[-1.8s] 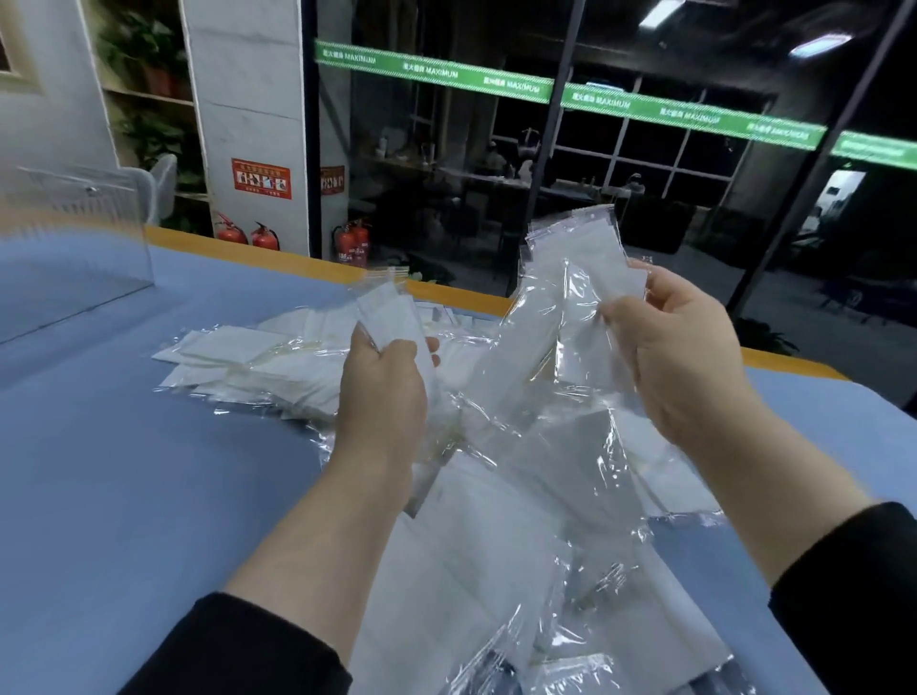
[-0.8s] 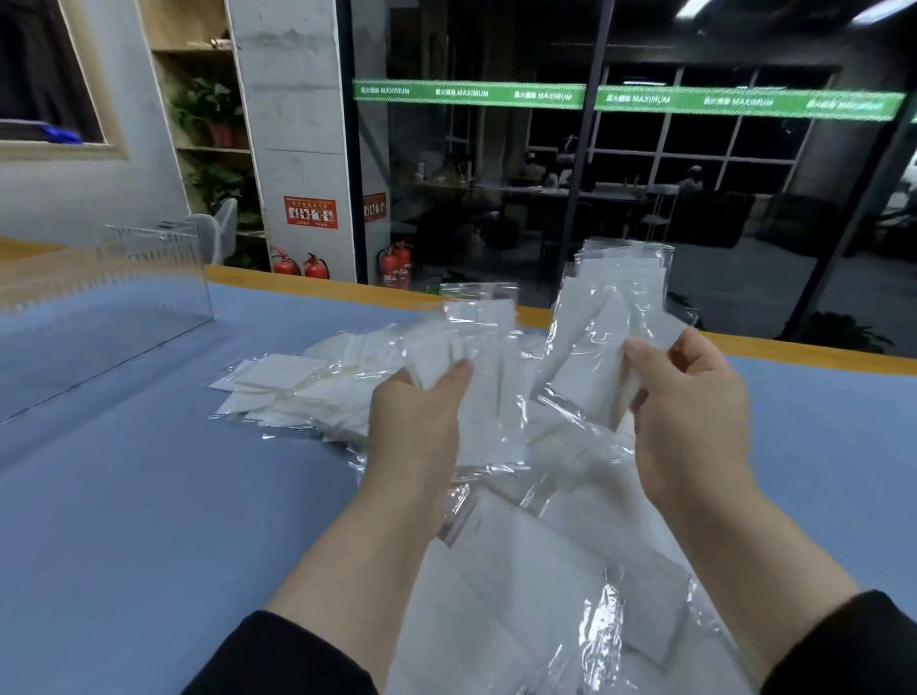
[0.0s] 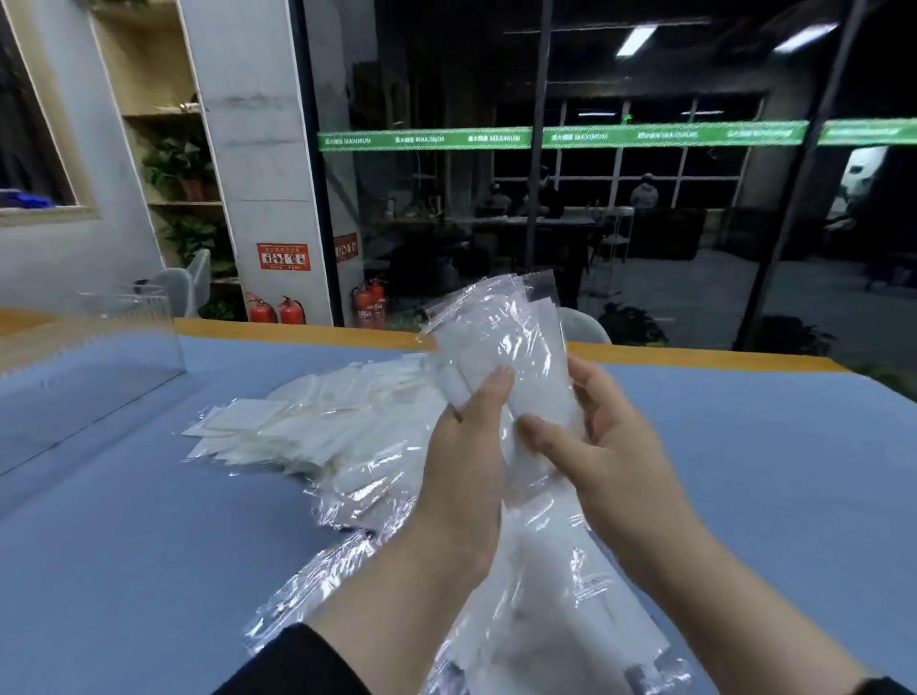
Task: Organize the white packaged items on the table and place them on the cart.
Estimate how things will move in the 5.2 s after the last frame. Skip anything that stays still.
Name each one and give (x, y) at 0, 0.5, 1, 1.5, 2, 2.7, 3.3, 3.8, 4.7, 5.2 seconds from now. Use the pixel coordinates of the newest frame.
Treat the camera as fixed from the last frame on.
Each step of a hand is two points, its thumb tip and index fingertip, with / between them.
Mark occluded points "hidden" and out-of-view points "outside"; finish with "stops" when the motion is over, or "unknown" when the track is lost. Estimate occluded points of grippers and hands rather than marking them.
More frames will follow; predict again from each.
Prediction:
stack of white plastic-wrapped packets: (509, 365) outside outside (856, 601) (177, 639) (241, 634) (330, 612) (672, 629) outside outside
left hand: (519, 373)/(540, 367) outside/(889, 576) (877, 564)/(892, 573) (845, 599)/(769, 551) (200, 604)/(182, 577) (249, 598)/(251, 569) (313, 565)/(322, 546) (689, 564)/(637, 522) outside outside
right hand: (526, 419)/(537, 356) outside/(914, 612) outside (906, 643)/(915, 580) (453, 606)/(507, 499) (349, 661)/(406, 526) (472, 550)/(462, 502) (702, 663)/(680, 595) outside outside

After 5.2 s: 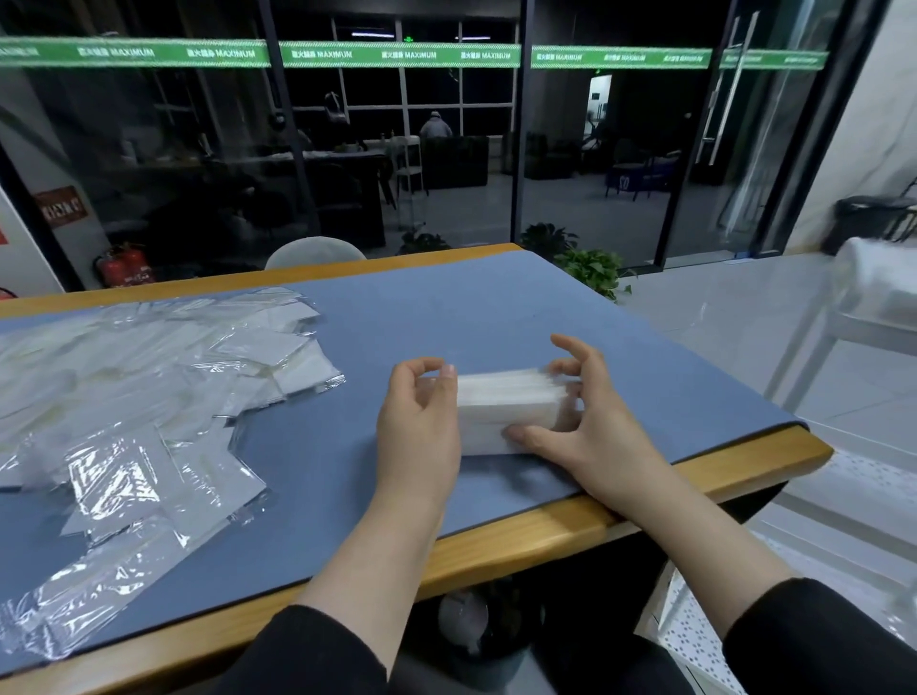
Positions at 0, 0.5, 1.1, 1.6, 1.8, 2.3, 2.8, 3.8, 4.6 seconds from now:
stack of white plastic-wrapped packets: (510, 410) (516, 414) (503, 407) (510, 408) (578, 385) outside outside outside hidden
left hand: (442, 360)/(446, 363) (445, 354)/(460, 350) (481, 418)/(429, 347) (477, 424)/(461, 349) (535, 405)/(538, 364) outside outside outside (629, 262)/(616, 232)
right hand: (512, 429)/(553, 337) (525, 436)/(541, 347) (525, 435)/(533, 353) (540, 421)/(537, 362) (604, 406)/(615, 341) outside outside outside (761, 259)/(707, 222)

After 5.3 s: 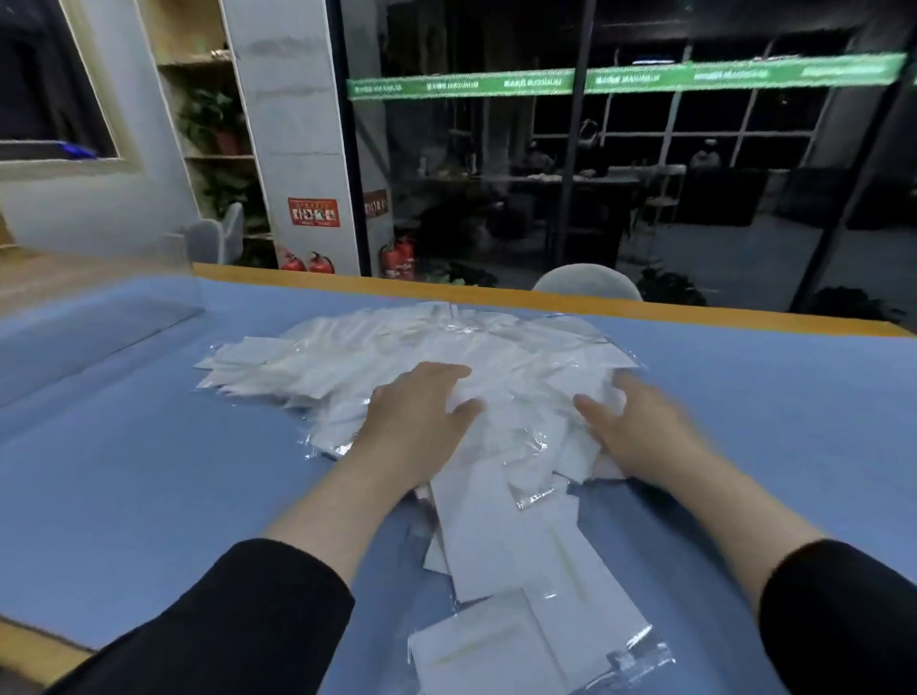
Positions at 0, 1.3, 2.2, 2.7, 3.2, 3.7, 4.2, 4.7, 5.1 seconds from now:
stack of white plastic-wrapped packets: hidden (391, 325) (335, 311) (415, 316) (405, 330) (438, 460) (477, 519) (380, 492) (359, 478)
left hand: (477, 392)/(470, 369) (388, 336)/(375, 350) (355, 324)/(356, 335) (362, 306)/(386, 327) (413, 317)/(430, 323) (305, 346)/(388, 364) (479, 547)/(452, 450) (362, 502)/(316, 446) (336, 494)/(292, 442)
right hand: (576, 396)/(612, 379) (520, 385)/(495, 331) (486, 317)/(463, 311) (495, 333)/(484, 329) (421, 360)/(424, 341) (474, 477)/(456, 435) (502, 529)/(499, 476) (491, 591)/(571, 586) (570, 557)/(634, 596)

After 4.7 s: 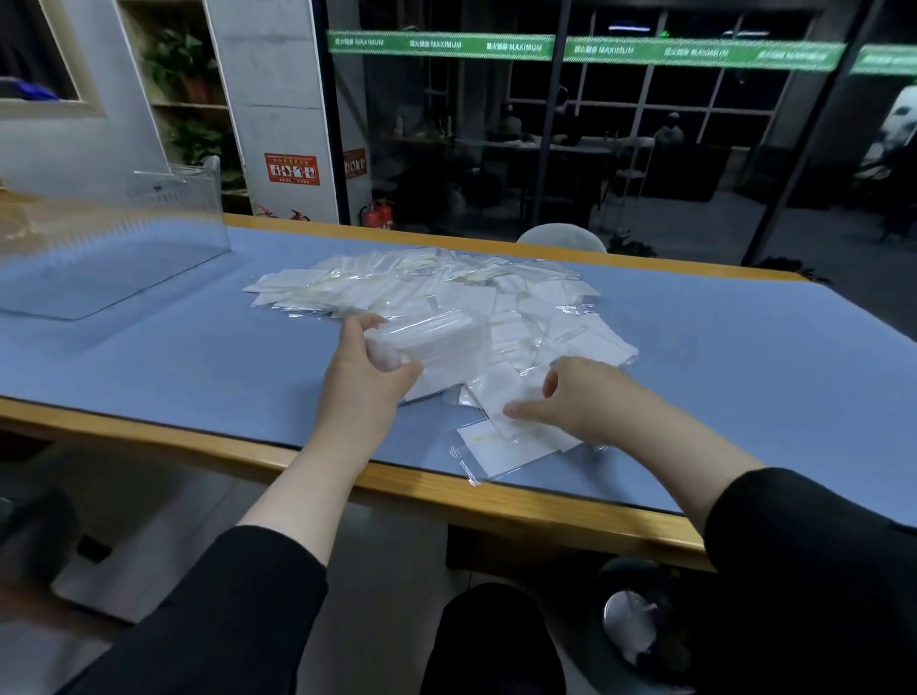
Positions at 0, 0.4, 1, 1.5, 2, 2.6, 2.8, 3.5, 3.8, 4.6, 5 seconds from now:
stack of white plastic-wrapped packets: (430, 351) (414, 341) (414, 340) (409, 340) (416, 341) (544, 394) (544, 388) (619, 408) (633, 403) hidden hidden
left hand: (419, 356)/(385, 320) (402, 350)/(367, 318) (403, 349)/(371, 319) (397, 345)/(361, 315) (402, 347)/(366, 316) (516, 340)/(514, 375) (477, 336)/(493, 363) (573, 419)/(573, 378) (578, 416)/(590, 366) outside outside
right hand: (506, 407)/(555, 409) (555, 386)/(594, 403) (563, 402)/(589, 394) (527, 446)/(494, 403) (542, 427)/(564, 407) (544, 416)/(573, 322) (544, 420)/(557, 343) (615, 436)/(628, 379) (645, 425)/(644, 378) unknown

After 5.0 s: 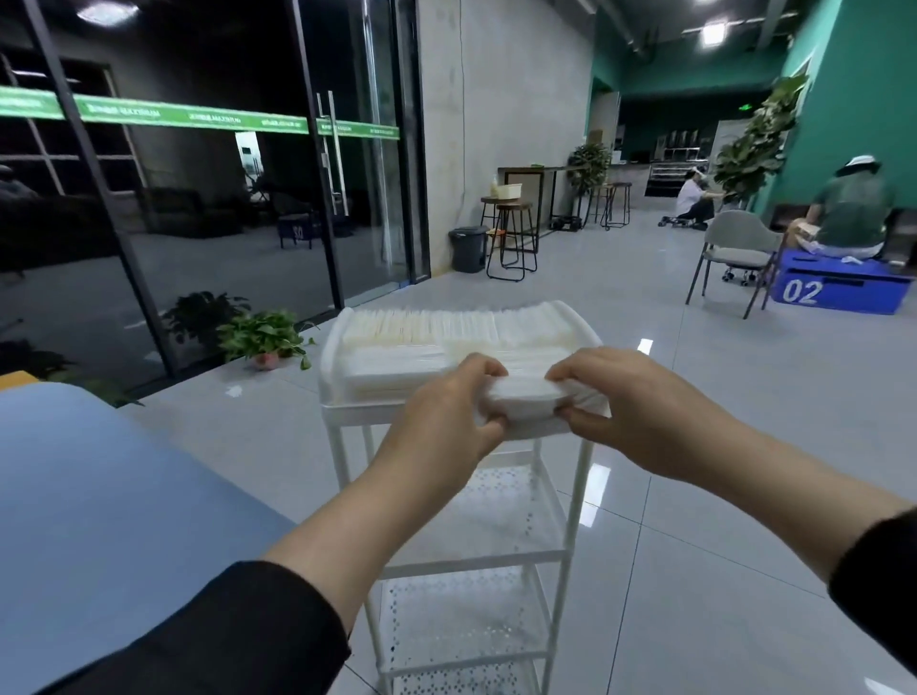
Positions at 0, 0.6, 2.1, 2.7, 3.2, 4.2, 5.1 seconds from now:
stack of white plastic-wrapped packets: (530, 401) (528, 349) (517, 354) hidden hidden hidden hidden
left hand: (506, 415)/(508, 377) (498, 350)/(502, 322) (225, 416)/(209, 369) unknown
right hand: (563, 416)/(551, 383) (554, 355)/(543, 335) (322, 400)/(307, 355) unknown

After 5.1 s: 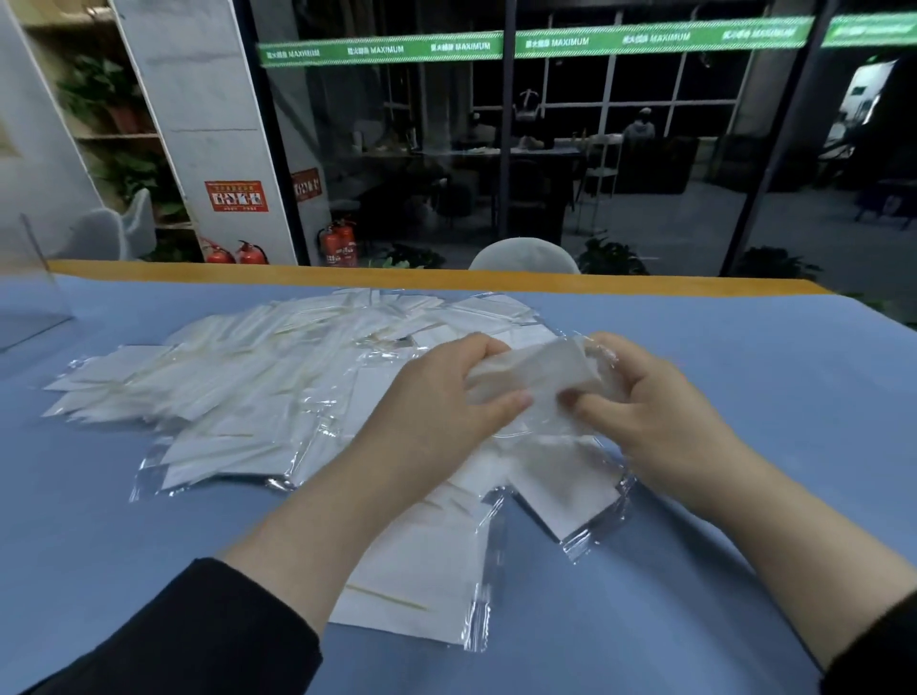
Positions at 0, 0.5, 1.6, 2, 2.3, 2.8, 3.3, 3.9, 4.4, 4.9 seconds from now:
stack of white plastic-wrapped packets: (542, 384) (518, 404) (370, 346) (358, 336) (378, 333) (646, 398) (640, 420) (656, 400) (664, 426) (642, 425)
left hand: (528, 383)/(516, 381) (490, 412)/(517, 362) (355, 354)/(344, 346) (346, 339)/(330, 325) (364, 331)/(342, 285) (593, 336)/(602, 350) (629, 375)/(620, 359) (567, 283)/(583, 344) (618, 341)/(634, 384) (591, 367)/(600, 363)
right hand: (562, 393)/(553, 375) (551, 407)/(528, 370) (466, 425)/(520, 377) (476, 414)/(483, 344) (626, 340)/(641, 244) (700, 401)/(718, 287) (657, 441)/(671, 328) (696, 425)/(699, 370) (664, 441)/(679, 365) (658, 443)/(674, 373)

